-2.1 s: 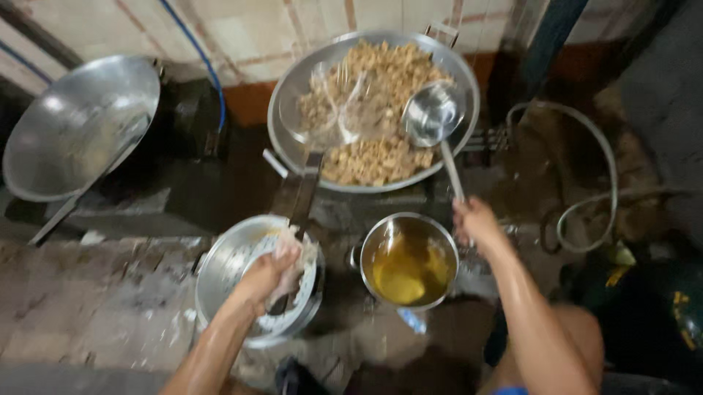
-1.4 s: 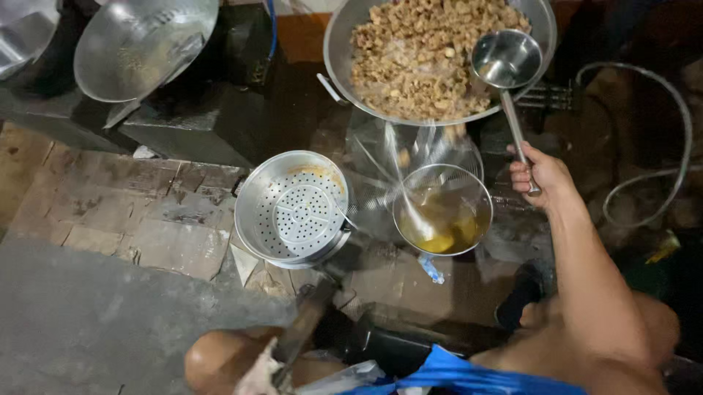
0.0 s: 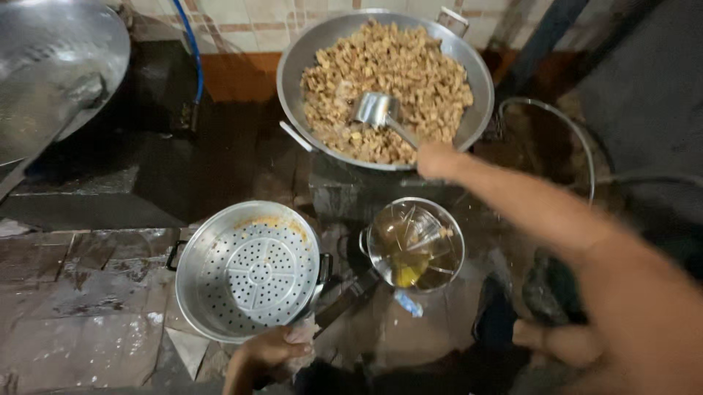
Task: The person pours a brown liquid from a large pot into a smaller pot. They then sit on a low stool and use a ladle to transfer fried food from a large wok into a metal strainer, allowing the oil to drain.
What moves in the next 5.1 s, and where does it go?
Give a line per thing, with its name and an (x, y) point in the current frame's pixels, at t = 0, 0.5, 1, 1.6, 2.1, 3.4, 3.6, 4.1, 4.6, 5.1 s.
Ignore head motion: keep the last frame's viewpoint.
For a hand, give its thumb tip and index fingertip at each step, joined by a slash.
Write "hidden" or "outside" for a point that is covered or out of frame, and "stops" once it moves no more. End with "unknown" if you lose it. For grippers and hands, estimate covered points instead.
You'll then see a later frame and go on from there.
steel ladle: (379, 112) (392, 116) (375, 116) (431, 128) (457, 203) (477, 220) (482, 140) (445, 74) (427, 104) (403, 92)
left hand: (305, 353)/(297, 343) (305, 351)/(291, 348) (300, 345)/(297, 338) (281, 361)/(307, 349) (293, 370)/(300, 363) (282, 376)/(293, 351) (294, 375)/(291, 344) (305, 381)/(299, 352) stops
right hand: (428, 166)/(428, 158) (434, 162)/(431, 159) (407, 167)/(417, 173) (475, 196)/(470, 196) (547, 317)/(525, 300) (561, 360)/(535, 335) (558, 252)/(548, 247) (473, 132)/(478, 120) (466, 150)/(472, 140) (439, 143)/(444, 146)

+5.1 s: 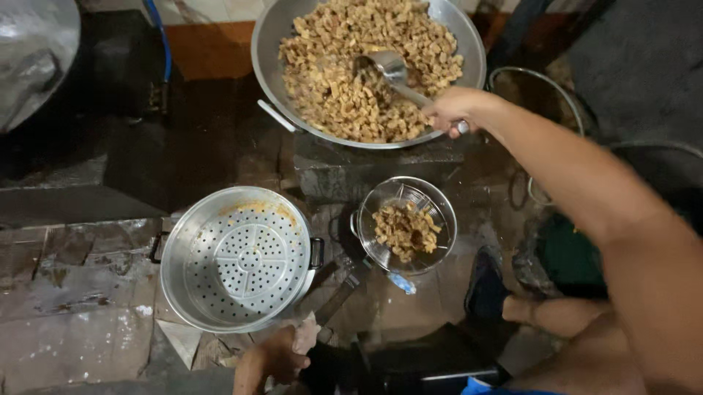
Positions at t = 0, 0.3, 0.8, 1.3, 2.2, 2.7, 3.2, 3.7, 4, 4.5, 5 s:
steel ladle: (390, 70) (389, 65) (377, 103) (382, 102) (446, 205) (440, 200) (424, 220) (438, 201) (465, 209) (457, 5) (452, 73)
left hand: (306, 367)/(296, 341) (308, 369)/(297, 343) (310, 369)/(298, 343) (305, 366)/(293, 335) (296, 346)/(287, 326) (295, 337)/(290, 324) (294, 334)/(291, 325) (295, 337)/(296, 329) (303, 352)/(303, 327) (307, 357)/(303, 327) (310, 365)/(306, 332)
right hand: (429, 123)/(434, 125) (454, 120)/(456, 111) (412, 149)/(416, 152) (418, 154)/(419, 159) (517, 301)/(512, 291) (492, 285)/(488, 260) (489, 316)/(482, 281) (493, 306)/(493, 270) (525, 317)/(512, 308) (487, 94)/(499, 59) (461, 137)/(463, 134)

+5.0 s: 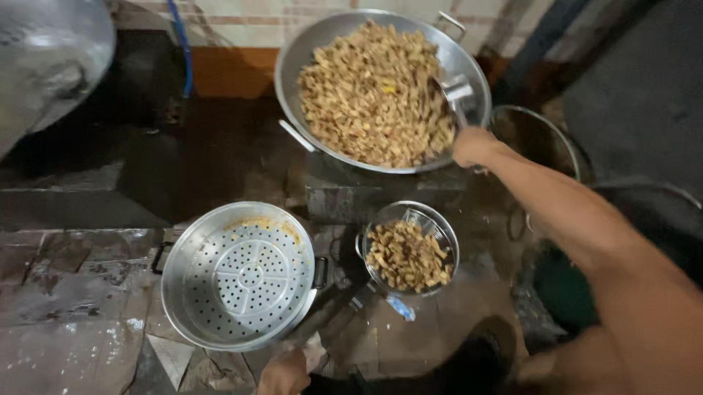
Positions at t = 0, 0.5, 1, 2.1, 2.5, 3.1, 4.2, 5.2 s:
steel ladle: (458, 95) (430, 116) (416, 103) (409, 99) (469, 159) (443, 218) (425, 221) (437, 214)
left hand: (308, 380)/(305, 345) (307, 386)/(304, 349) (303, 391)/(301, 352) (294, 384)/(291, 338) outside/(297, 356) (278, 382)/(289, 344) (285, 373)/(293, 343) (289, 368)/(291, 345)
right hand: (465, 156)/(467, 154) (440, 171)/(444, 172) (446, 159)/(446, 159) (450, 166)/(446, 168) (550, 275)/(533, 267) (490, 294)/(490, 283) (470, 315)/(474, 291) (482, 322)/(486, 294)

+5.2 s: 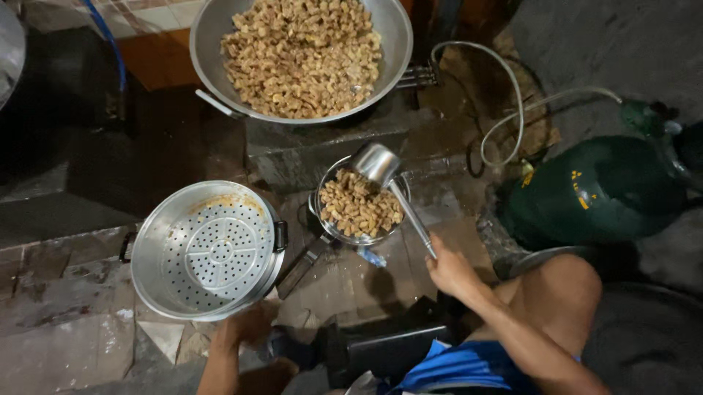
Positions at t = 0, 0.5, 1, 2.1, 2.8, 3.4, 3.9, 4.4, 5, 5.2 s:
steel ladle: (378, 167) (395, 166) (381, 16) (325, 79) (378, 84) (394, 185) (396, 164) (367, 183) (361, 185) (381, 172)
left hand: (262, 333)/(263, 313) (268, 330)/(266, 313) (270, 330)/(267, 317) (270, 322)/(266, 316) (268, 318)/(262, 321) (266, 332)/(273, 313) (261, 323)/(264, 319) (264, 325)/(266, 319) stops
right hand: (430, 260)/(434, 235) (455, 245)/(438, 244) (423, 86)/(429, 83) (359, 113)/(359, 116) (459, 178)/(443, 175) (440, 262)/(436, 257) (435, 245)/(434, 235) (408, 270)/(413, 247) (403, 279)/(408, 253) (415, 267)/(421, 249)

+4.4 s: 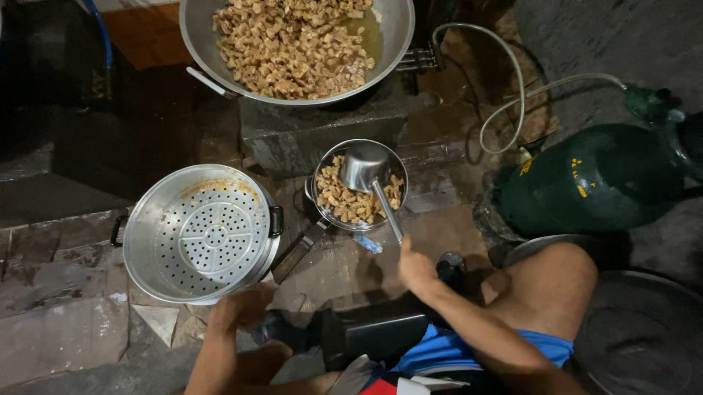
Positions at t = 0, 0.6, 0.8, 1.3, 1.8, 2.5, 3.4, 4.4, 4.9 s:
steel ladle: (366, 171) (360, 173) (380, 159) (383, 155) (369, 167) (392, 143) (349, 51) (341, 56) (341, 56)
left hand: (260, 311)/(263, 305) (263, 312)/(263, 303) (265, 313)/(265, 304) (266, 313)/(265, 301) (267, 313)/(264, 299) (271, 312)/(265, 296) (276, 299)/(265, 290) (277, 308)/(260, 298) (278, 308)/(270, 305)
right hand: (405, 260)/(411, 236) (400, 268)/(406, 242) (413, 257)/(419, 239) (425, 259)/(424, 239) (424, 258)/(429, 234) (449, 248)/(436, 229) (391, 127)/(398, 124) (306, 247)/(309, 263) (297, 257)/(291, 268)

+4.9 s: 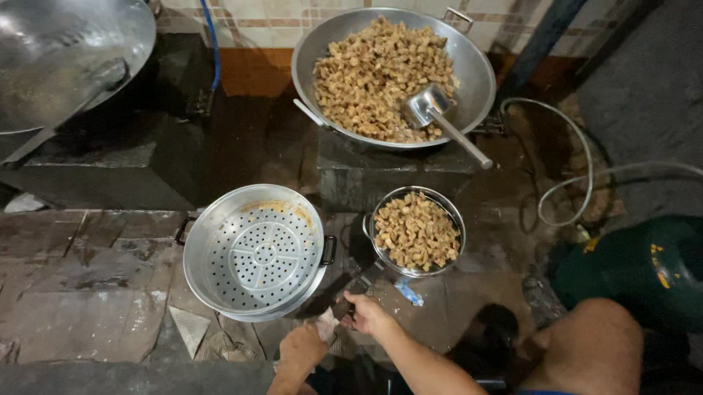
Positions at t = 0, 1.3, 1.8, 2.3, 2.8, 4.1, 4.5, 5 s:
left hand: (319, 337)/(311, 333) (323, 342)/(312, 335) (324, 342)/(312, 334) (327, 344)/(316, 339) (324, 351)/(308, 340) (313, 363)/(302, 348) (311, 362)/(304, 351) (308, 352)/(299, 345)

